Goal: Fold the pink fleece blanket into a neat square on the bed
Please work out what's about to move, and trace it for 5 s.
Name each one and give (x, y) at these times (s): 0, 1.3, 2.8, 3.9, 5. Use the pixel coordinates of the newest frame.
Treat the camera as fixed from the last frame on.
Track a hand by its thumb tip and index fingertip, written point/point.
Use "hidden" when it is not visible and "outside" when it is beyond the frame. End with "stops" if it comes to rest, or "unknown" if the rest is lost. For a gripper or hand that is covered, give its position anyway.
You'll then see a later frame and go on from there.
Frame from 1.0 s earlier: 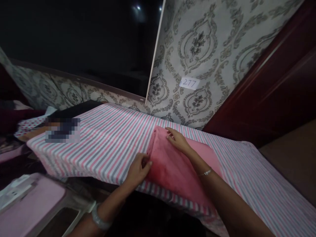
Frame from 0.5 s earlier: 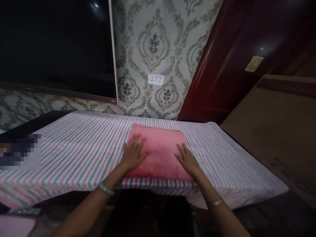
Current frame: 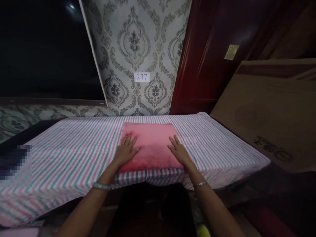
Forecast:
left hand: (138, 147)/(136, 138) (126, 147)/(124, 149) unknown
right hand: (169, 145)/(169, 138) (183, 147)/(184, 141) (172, 128)/(173, 125) (175, 140)/(177, 132) (160, 149)/(161, 140)

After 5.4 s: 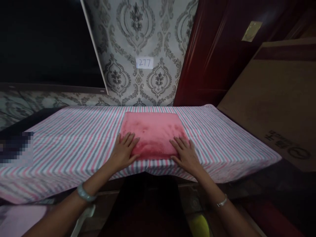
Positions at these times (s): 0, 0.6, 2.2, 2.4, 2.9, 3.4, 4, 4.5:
pink fleece blanket: (153, 134) (153, 134) (168, 150) (167, 150) (156, 126) (145, 129) stops
left hand: (139, 153)/(140, 138) (122, 156)/(136, 142) (148, 128)/(150, 122) (150, 123)/(146, 125) (133, 104)/(130, 107) (124, 129)/(123, 131) (149, 151)/(148, 138) (150, 145)/(151, 139)
right hand: (170, 154)/(169, 140) (185, 153)/(174, 141) (189, 157)/(182, 153) (185, 155)/(184, 148) (182, 121)/(181, 114) (169, 130)/(170, 128) (168, 153)/(170, 138) (171, 148)/(170, 140)

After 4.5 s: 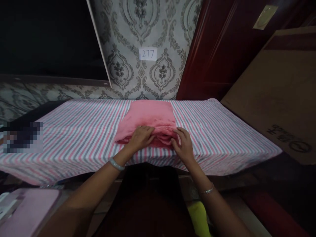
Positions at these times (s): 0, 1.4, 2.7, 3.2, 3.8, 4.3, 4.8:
left hand: (153, 136)/(154, 131) (160, 148)/(164, 140) (171, 144)/(171, 137) (169, 140)/(170, 134) (168, 141)/(173, 137) (146, 148)/(148, 140) (149, 136)/(151, 124)
right hand: (173, 139)/(172, 131) (171, 136)/(172, 134) (177, 138)/(172, 131) (178, 133)/(175, 135) (180, 138)/(175, 138) (180, 139)/(177, 140) (166, 136)/(165, 124)

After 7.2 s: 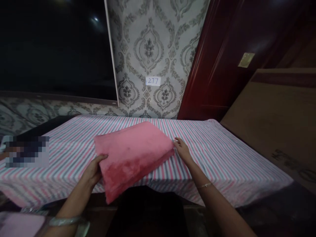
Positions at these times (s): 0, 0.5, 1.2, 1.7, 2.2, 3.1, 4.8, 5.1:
pink fleece blanket: (133, 155) (135, 147) (161, 146) (163, 153) (162, 154) (147, 144) (144, 146) (144, 145)
right hand: (173, 141)/(173, 139) (167, 134)/(166, 134) (187, 171)/(183, 170) (185, 163)/(177, 159) (183, 161)/(178, 159) unknown

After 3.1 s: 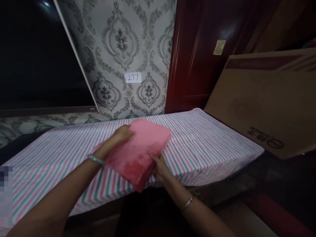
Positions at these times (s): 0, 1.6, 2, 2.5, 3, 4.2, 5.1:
pink fleece blanket: (138, 149) (135, 153) (135, 152) (129, 144) (131, 148) stops
left hand: (134, 134)/(132, 130) (108, 167)/(108, 160) (112, 159)/(109, 151) (101, 147)/(103, 140) (104, 158)/(101, 151) (118, 135)/(112, 132) (130, 156)/(127, 143)

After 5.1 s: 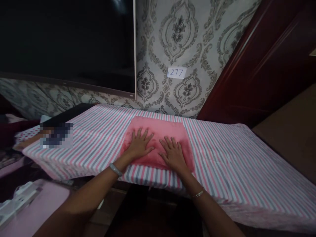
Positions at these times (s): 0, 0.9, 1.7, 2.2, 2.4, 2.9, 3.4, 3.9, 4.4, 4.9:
left hand: (153, 147)/(153, 134) (141, 155)/(142, 143) (143, 150)/(140, 137) (149, 147)/(148, 136) (181, 167)/(184, 152) (182, 175)/(186, 159) (142, 150)/(139, 137) (142, 155)/(140, 142) (143, 154)/(140, 142) (143, 152)/(141, 141)
right hand: (159, 152)/(160, 140) (149, 155)/(146, 147) (156, 123)/(156, 121) (157, 129)/(155, 123) (164, 134)/(161, 128) (171, 126)/(170, 123) (135, 130)/(130, 124) (134, 120)/(134, 120) (135, 127)/(134, 119) (174, 149)/(173, 141)

